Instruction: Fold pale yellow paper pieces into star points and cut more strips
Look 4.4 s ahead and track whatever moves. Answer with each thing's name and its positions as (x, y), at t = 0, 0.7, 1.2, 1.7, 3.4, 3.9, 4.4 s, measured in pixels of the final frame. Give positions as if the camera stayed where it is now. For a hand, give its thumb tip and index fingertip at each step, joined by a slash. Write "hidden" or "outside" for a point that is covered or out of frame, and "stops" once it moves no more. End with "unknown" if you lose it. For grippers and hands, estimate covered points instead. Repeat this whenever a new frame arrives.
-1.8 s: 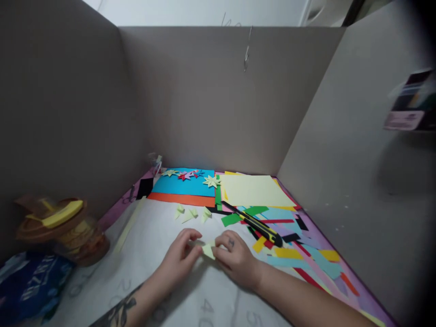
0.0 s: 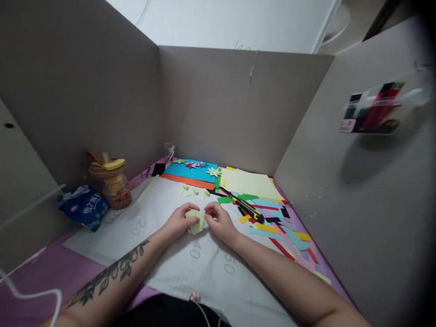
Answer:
small pale yellow paper square: (196, 221) (198, 217) (201, 215) (198, 214) (204, 219) stops
left hand: (199, 221)/(199, 211) (201, 219)/(197, 210) (195, 219)/(191, 199) (200, 223)/(198, 207) (200, 230)/(208, 232) (199, 232)/(210, 229) (199, 234)/(209, 231)
right hand: (208, 217)/(206, 212) (206, 226)/(202, 230) (209, 221)/(209, 226) (208, 224)/(204, 227) (211, 221)/(209, 225) (213, 218)/(211, 221) (210, 213)/(211, 217)

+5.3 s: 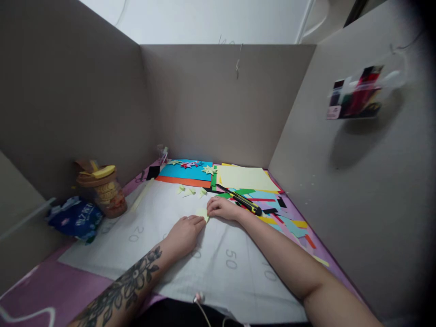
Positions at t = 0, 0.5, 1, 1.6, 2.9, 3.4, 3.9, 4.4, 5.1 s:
right hand: (208, 215)/(208, 216) (208, 212)/(209, 214) (208, 211)/(208, 213) (208, 211)/(208, 214) (215, 220)/(207, 223) (217, 219)/(207, 222) (214, 220)/(206, 223) (210, 225)/(204, 228) (214, 227)/(204, 229)

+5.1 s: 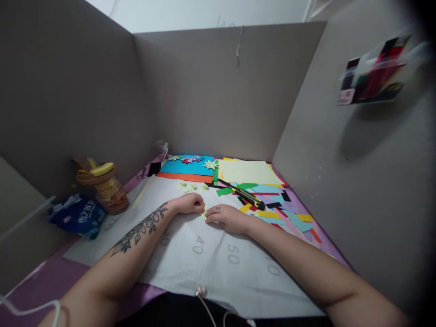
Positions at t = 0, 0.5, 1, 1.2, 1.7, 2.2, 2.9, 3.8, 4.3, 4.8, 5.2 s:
small pale yellow paper square: (204, 213) (205, 213) (205, 213) (204, 210) (201, 210) (203, 207) (209, 201) (205, 204) (205, 208) (209, 209) (207, 205)
left hand: (200, 210)/(202, 212) (200, 210)/(201, 211) (201, 209)/(200, 211) (202, 207)/(199, 204) (194, 197)/(195, 198) (199, 205)/(197, 206) (210, 206)/(209, 201) (208, 207)/(209, 203) (200, 207)/(208, 208) (203, 208)/(209, 210) (205, 207)/(207, 209)
right hand: (216, 222)/(206, 224) (216, 221)/(205, 224) (217, 222)/(205, 225) (217, 224)/(205, 226) (217, 225)/(208, 229) (215, 222)/(208, 223) (210, 206)/(212, 192) (215, 205)/(212, 204) (214, 209)/(210, 209) (213, 210)/(210, 208) (215, 206)/(214, 208)

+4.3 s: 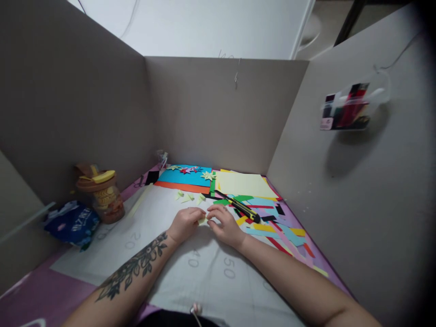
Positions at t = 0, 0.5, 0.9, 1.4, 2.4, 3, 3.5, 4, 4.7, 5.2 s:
small pale yellow paper square: (203, 219) (207, 220) (205, 216) (203, 211) stops
left hand: (198, 217)/(205, 219) (201, 219)/(207, 221) (202, 218)/(205, 220) (204, 218)/(201, 214) (203, 214)/(205, 214) (205, 217)/(204, 214) (205, 218)/(205, 213) (211, 219)/(206, 211) (208, 217)/(204, 210) (209, 215)/(205, 208)
right hand: (211, 220)/(208, 220) (211, 222)/(208, 220) (213, 217)/(212, 219) (209, 216)/(212, 216) (210, 214)/(214, 212) (210, 214)/(214, 212) (209, 215)/(213, 211) (211, 215)/(215, 210) (212, 215)/(214, 211) (213, 215)/(209, 217)

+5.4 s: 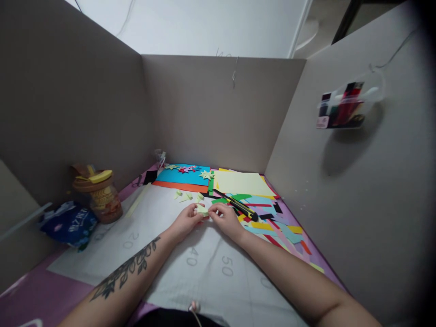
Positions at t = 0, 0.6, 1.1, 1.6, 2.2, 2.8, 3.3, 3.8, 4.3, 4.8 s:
small pale yellow paper square: (202, 211) (201, 212) (203, 210) (208, 210) (207, 210) (207, 211) (207, 211) (208, 214) (207, 216) (209, 204)
right hand: (210, 212)/(209, 215) (209, 214)/(212, 210) (207, 215)/(209, 209) (207, 213)/(212, 206) (210, 209)/(212, 209) (210, 209)/(211, 208) (209, 210)/(212, 210) (209, 212)/(211, 209) (210, 211)/(211, 207) (208, 209)/(212, 201)

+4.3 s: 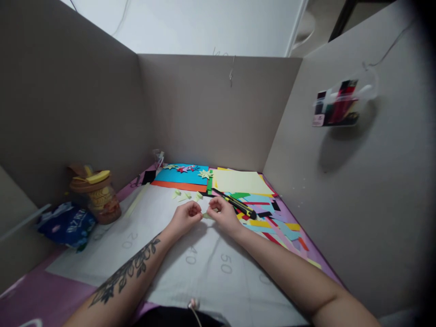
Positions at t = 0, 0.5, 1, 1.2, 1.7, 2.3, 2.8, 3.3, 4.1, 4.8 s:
small pale yellow paper square: (206, 214) (208, 203) (204, 205) (203, 207) (203, 210) (203, 214) (204, 215) (202, 212) (204, 215) (206, 215)
left hand: (202, 215)/(200, 213) (203, 209)/(198, 206) (206, 212)/(202, 213) (206, 213)/(200, 216) (204, 212)/(202, 216) (200, 213)/(202, 212) (201, 213)/(197, 211) (199, 212)/(195, 210) (199, 213)/(202, 210) (203, 218)/(208, 218)
right hand: (209, 210)/(210, 205) (207, 208)/(211, 200) (206, 211)/(209, 206) (205, 212)/(208, 207) (205, 213)/(208, 212) (208, 215)/(208, 212) (211, 213)/(210, 216) (209, 214)/(210, 219) (210, 214)/(206, 210) (208, 210)/(209, 212)

